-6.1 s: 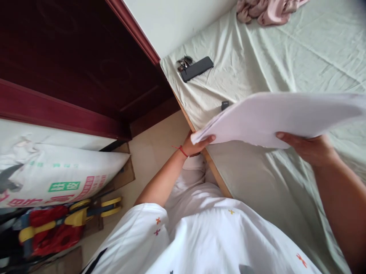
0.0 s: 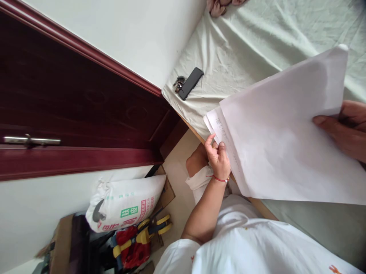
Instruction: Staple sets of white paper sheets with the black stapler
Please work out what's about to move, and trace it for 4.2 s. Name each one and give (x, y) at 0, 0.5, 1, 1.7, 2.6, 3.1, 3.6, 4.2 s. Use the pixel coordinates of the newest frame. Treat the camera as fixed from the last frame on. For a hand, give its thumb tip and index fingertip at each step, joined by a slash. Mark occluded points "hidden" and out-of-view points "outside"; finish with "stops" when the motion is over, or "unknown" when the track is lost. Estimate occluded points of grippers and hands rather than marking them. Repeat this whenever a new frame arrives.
stack of white paper sheets: (284, 135) (286, 136) (277, 140) (280, 140) (283, 136) (280, 138) (277, 150) (277, 149)
left hand: (222, 142)/(215, 135) (222, 143)/(225, 138) (228, 142)/(226, 144) (229, 142)/(208, 132) (229, 142)/(225, 135) (228, 143)/(223, 134) (227, 143)/(223, 134) (230, 143)/(223, 135)

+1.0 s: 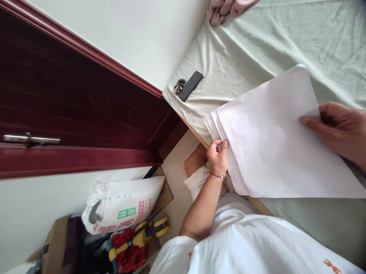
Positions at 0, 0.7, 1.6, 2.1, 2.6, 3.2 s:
stack of white paper sheets: (272, 139) (274, 138) (277, 135) (274, 137) (272, 148) (271, 147)
left hand: (226, 141)/(224, 143) (227, 141)/(208, 131) (227, 141)/(223, 134) stops
right hand: (302, 122)/(303, 121) (308, 117)/(310, 113) unknown

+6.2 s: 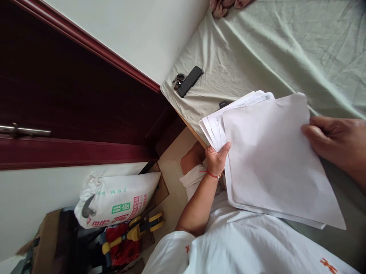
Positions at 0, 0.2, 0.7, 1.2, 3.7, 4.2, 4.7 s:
stack of white paper sheets: (269, 158) (263, 150) (221, 121) (237, 117) (265, 137) (271, 117) (283, 115)
left hand: (230, 142)/(228, 138) (224, 139)/(221, 133) (191, 130)/(189, 126) (210, 131)/(209, 127) (220, 152)/(221, 150) (222, 147)/(221, 140) unknown
right hand: (307, 131)/(321, 140) (302, 126)/(312, 136) (305, 132)/(305, 152) (290, 134)/(277, 124) (292, 139)/(283, 129) (301, 138)/(305, 132) (299, 134)/(300, 128)

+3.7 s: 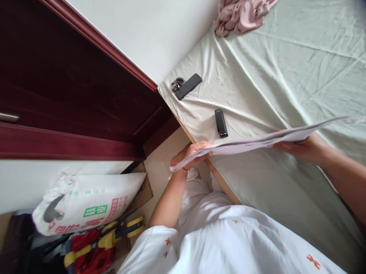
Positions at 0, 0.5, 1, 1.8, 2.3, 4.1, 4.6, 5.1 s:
stack of white paper sheets: (252, 143) (258, 127) (267, 126) (293, 185) (280, 181) (273, 163) (266, 153) (262, 155)
left hand: (213, 153)/(213, 151) (215, 149)/(214, 143) unknown
right hand: (272, 146)/(267, 138) (279, 146)/(282, 142) (277, 143)/(279, 138) (300, 154)/(299, 145) (288, 157)/(290, 161) (297, 152)/(300, 154) (294, 158)/(289, 153) (291, 158)/(293, 159)

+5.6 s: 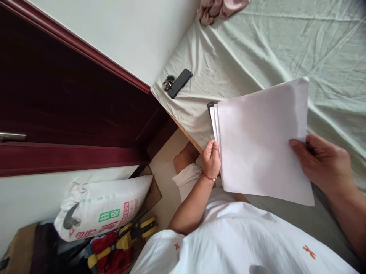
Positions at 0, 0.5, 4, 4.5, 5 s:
left hand: (217, 141)/(219, 144) (215, 142)/(213, 139) (217, 142)/(218, 150) (223, 144)/(221, 148) (224, 144)/(220, 147)
right hand: (291, 143)/(303, 155) (296, 142)/(293, 140) unknown

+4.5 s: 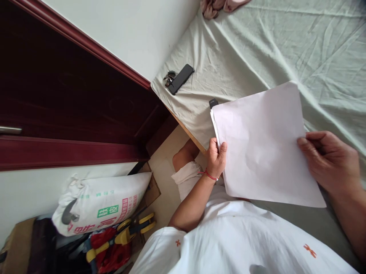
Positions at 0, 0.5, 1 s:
stack of white paper sheets: (261, 146) (261, 146) (240, 132)
left hand: (225, 143)/(222, 147) (225, 143)/(221, 146) (209, 137)/(206, 140)
right hand: (296, 141)/(298, 141) (296, 141)/(299, 142) (297, 149)/(289, 134)

